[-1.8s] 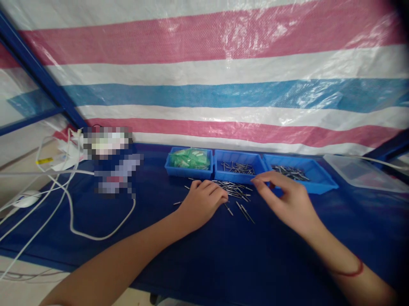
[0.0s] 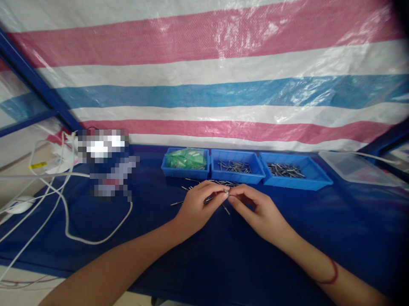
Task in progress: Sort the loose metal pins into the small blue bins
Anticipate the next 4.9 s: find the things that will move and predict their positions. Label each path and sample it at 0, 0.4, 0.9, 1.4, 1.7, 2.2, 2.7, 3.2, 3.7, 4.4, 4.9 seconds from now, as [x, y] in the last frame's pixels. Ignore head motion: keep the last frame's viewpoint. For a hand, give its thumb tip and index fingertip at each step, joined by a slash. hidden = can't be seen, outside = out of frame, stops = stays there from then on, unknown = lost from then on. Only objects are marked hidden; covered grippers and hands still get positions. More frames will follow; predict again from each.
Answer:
small metal pin: hidden hidden hidden hidden [218, 200] [227, 194] [228, 192] hidden hidden hidden hidden
small metal pin: hidden hidden hidden hidden hidden hidden hidden hidden [225, 201] [227, 200] [228, 193]
left hand: [226, 196]/[230, 192] [226, 195]/[228, 192] [205, 203]/[203, 188] [213, 203]/[210, 200] [214, 197]/[210, 198] [226, 200]/[224, 202] [226, 197]/[224, 192] [221, 209]/[221, 204] [222, 200]/[220, 202] [231, 209]/[230, 206] [227, 199]/[226, 193]
right hand: [231, 200]/[227, 201] [234, 196]/[231, 196] [280, 165]/[279, 160] [238, 193]/[233, 187] [229, 202]/[226, 199] [232, 196]/[232, 199] [238, 194]/[236, 196] [290, 165]/[292, 162] [253, 183]/[251, 181] [232, 203]/[233, 205] [237, 197]/[235, 199]

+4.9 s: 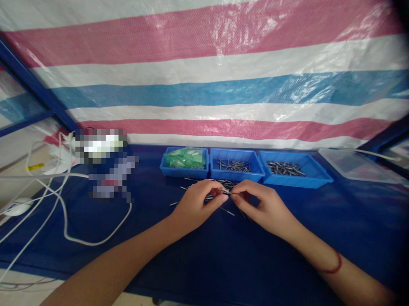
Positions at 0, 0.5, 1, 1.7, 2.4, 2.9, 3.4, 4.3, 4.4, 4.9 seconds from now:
small metal pin: hidden hidden hidden hidden [225, 198] [223, 198] [227, 192] [239, 178] [262, 161] hidden
left hand: [226, 198]/[225, 192] [219, 206]/[220, 204] [217, 204]/[221, 202] [211, 195]/[211, 194] [222, 194]/[225, 192] [222, 194]/[225, 190] [224, 196]/[227, 194] [227, 202]/[226, 192] [227, 209]/[228, 195] [221, 205]/[219, 205]
right hand: [236, 196]/[234, 198] [285, 160]/[281, 164] [251, 181]/[249, 180] [236, 197]/[235, 198] [228, 203]/[226, 204] [227, 205]/[223, 209] [232, 197]/[230, 197] [248, 185]/[246, 187] [267, 170]/[266, 171] [278, 166]/[277, 166]

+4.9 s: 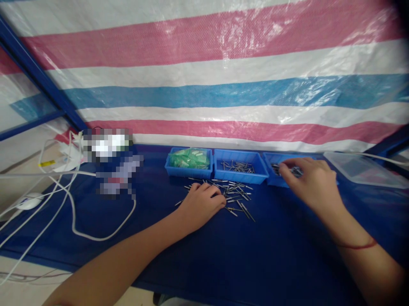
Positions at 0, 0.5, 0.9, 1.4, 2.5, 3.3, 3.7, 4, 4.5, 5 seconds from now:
small metal pin: hidden hidden [227, 201] [228, 202] [228, 197] [229, 191] [278, 161] hidden hidden hidden
left hand: [224, 204]/[223, 205] [223, 206]/[222, 207] [222, 202]/[220, 203] [228, 206]/[221, 203] [228, 201]/[228, 203] [229, 195]/[227, 196] [224, 212]/[224, 191] [219, 202]/[221, 199] [217, 199]/[217, 199] [231, 202]/[228, 200]
right hand: [282, 167]/[281, 167] [239, 196]/[236, 197] [232, 202]/[230, 206] [232, 203]/[230, 206] [232, 201]/[230, 200] [238, 196]/[236, 197] [282, 166]/[283, 168] [282, 166]/[284, 167] [243, 191]/[240, 190] [232, 200]/[231, 204]

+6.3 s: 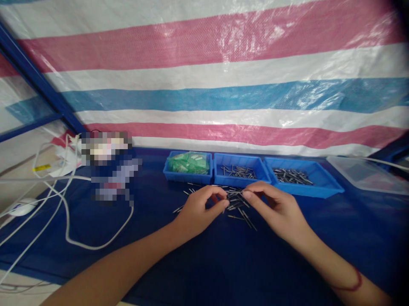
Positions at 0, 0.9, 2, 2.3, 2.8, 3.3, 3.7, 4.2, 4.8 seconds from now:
small metal pin: hidden hidden [232, 205] [230, 202] [288, 163] hidden hidden hidden hidden
left hand: [227, 203]/[226, 198] [224, 214]/[224, 212] [235, 211]/[232, 211] [228, 203]/[227, 205] [215, 209]/[214, 194] [209, 203]/[208, 202] [211, 203]/[210, 203] [220, 199]/[226, 195] [223, 195]/[227, 191]
right hand: [247, 196]/[244, 196] [247, 197]/[246, 196] [238, 208]/[235, 208] [238, 207]/[234, 206] [293, 171]/[293, 173] [272, 178]/[272, 177] [250, 193]/[249, 194] [231, 214]/[228, 206] [233, 208]/[229, 202]

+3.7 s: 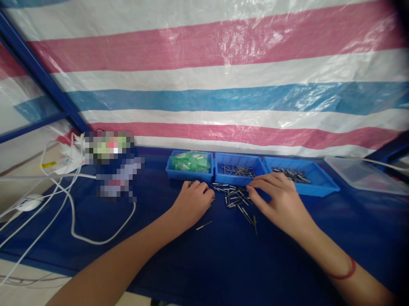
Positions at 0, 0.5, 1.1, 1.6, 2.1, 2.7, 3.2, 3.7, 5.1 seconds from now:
left hand: [212, 199]/[211, 200] [221, 195]/[227, 192] [224, 192]/[228, 188] [235, 205]/[237, 207] [230, 198]/[226, 199] [204, 226]/[199, 210] [216, 205]/[212, 207] [234, 209]/[233, 212] [234, 208]/[232, 203]
right hand: [250, 190]/[248, 191] [232, 210]/[228, 203] [233, 204]/[230, 198] [239, 199]/[237, 201] [239, 201]/[237, 203] [288, 169]/[292, 167] [240, 199]/[240, 199] [238, 206]/[236, 206] [236, 206]/[232, 206]

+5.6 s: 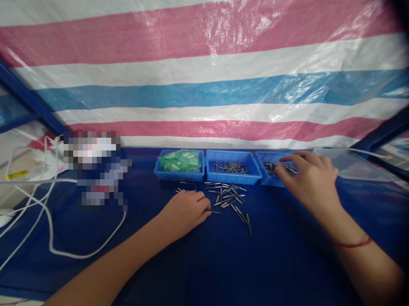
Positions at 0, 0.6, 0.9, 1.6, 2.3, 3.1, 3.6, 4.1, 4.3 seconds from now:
small metal pin: [214, 212] [224, 201] [225, 200] hidden hidden hidden hidden hidden hidden
left hand: [210, 216]/[207, 213] [224, 207]/[221, 207] [221, 204]/[221, 205] [230, 229]/[236, 225] [191, 220]/[188, 193] [201, 203]/[192, 183] [206, 206]/[202, 187] [209, 202]/[205, 186] [211, 200]/[206, 185]
right hand: [279, 165]/[281, 161] [229, 204]/[229, 207] [232, 204]/[231, 207] [281, 162]/[283, 155] [253, 231]/[247, 207] [251, 217]/[246, 220] [246, 218]/[242, 221] [245, 220]/[238, 219] [245, 220]/[239, 220]

